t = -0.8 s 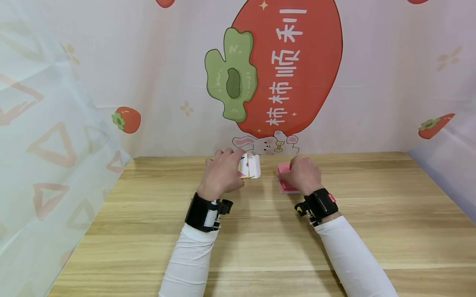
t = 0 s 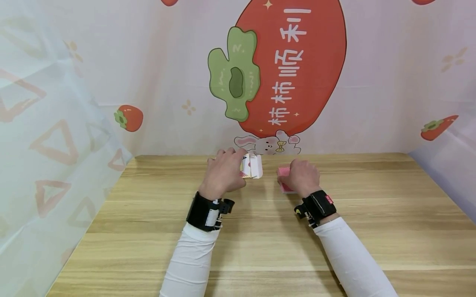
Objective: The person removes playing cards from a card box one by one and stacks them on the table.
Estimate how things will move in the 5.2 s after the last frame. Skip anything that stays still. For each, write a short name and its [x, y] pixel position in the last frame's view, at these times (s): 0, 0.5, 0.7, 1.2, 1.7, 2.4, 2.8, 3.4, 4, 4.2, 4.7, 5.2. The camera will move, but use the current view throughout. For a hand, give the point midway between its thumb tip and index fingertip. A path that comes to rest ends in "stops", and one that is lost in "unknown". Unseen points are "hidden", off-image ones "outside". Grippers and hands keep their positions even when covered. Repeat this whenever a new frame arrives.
pink-backed playing card: [286, 177] [285, 178] [285, 178] [285, 178] [292, 186] stops
right hand: [283, 178] [283, 179] [282, 179] [283, 179] [282, 167] [256, 168] [258, 173] [267, 172] [260, 178] [258, 180] stops

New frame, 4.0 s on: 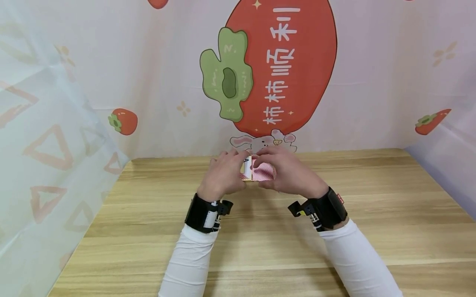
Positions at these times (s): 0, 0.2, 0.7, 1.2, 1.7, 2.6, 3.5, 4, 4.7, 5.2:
pink-backed playing card: [262, 171] [262, 170] [262, 171] [261, 172] [271, 164] [285, 166] [283, 174] stops
right hand: [254, 177] [253, 179] [254, 181] [256, 182] [267, 174] [280, 171] [279, 176] stops

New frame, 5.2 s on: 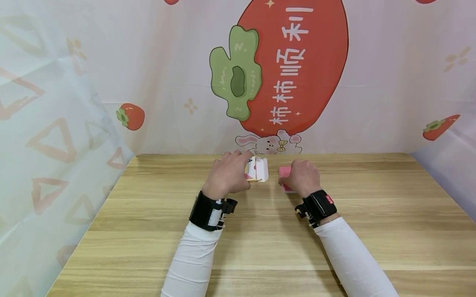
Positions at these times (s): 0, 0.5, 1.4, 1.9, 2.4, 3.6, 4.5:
pink-backed playing card: [287, 177] [287, 176] [291, 182] [294, 186] stops
pink-backed playing card: hidden hidden hidden [263, 167] [266, 167] [268, 171] [281, 160]
right hand: [284, 178] [285, 178] [258, 173] [264, 172] [268, 164] [264, 179] [277, 169]

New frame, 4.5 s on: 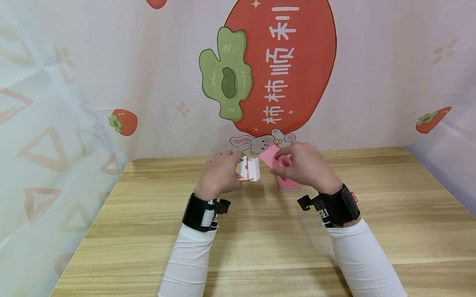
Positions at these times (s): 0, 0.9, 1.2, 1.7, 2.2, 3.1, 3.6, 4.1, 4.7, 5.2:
pink-backed playing card: [274, 159] [283, 166] [281, 171] [280, 174] [279, 175] [278, 175] [280, 176] [284, 184] stops
right hand: [271, 168] [279, 167] [279, 173] [279, 177] [280, 175] [280, 177] [280, 178] [281, 174] [254, 167] [252, 172]

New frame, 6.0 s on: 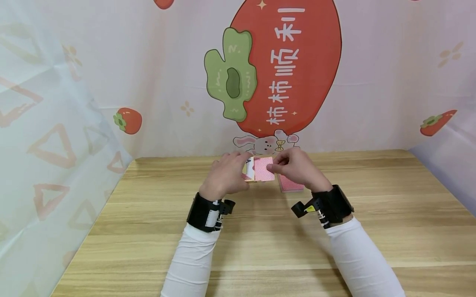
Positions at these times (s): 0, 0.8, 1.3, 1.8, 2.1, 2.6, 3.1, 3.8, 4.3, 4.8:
pink-backed playing card: [263, 169] [267, 172] [267, 173] [269, 172] [274, 169] [282, 157] [287, 161] [287, 170] [286, 174] [285, 175]
right hand: [268, 171] [257, 179] [258, 181] [267, 181] [271, 177] [278, 167] [282, 165] [283, 172] [284, 175] [284, 177]

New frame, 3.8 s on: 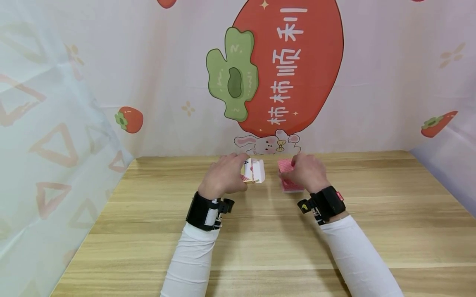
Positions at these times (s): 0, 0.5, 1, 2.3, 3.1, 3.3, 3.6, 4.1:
pink-backed playing card: [289, 170] [287, 173] [286, 175] [285, 176] [286, 177] [286, 177] [288, 185] [288, 185]
right hand: [284, 172] [285, 176] [285, 177] [284, 178] [285, 176] [285, 176] [284, 171] [257, 168]

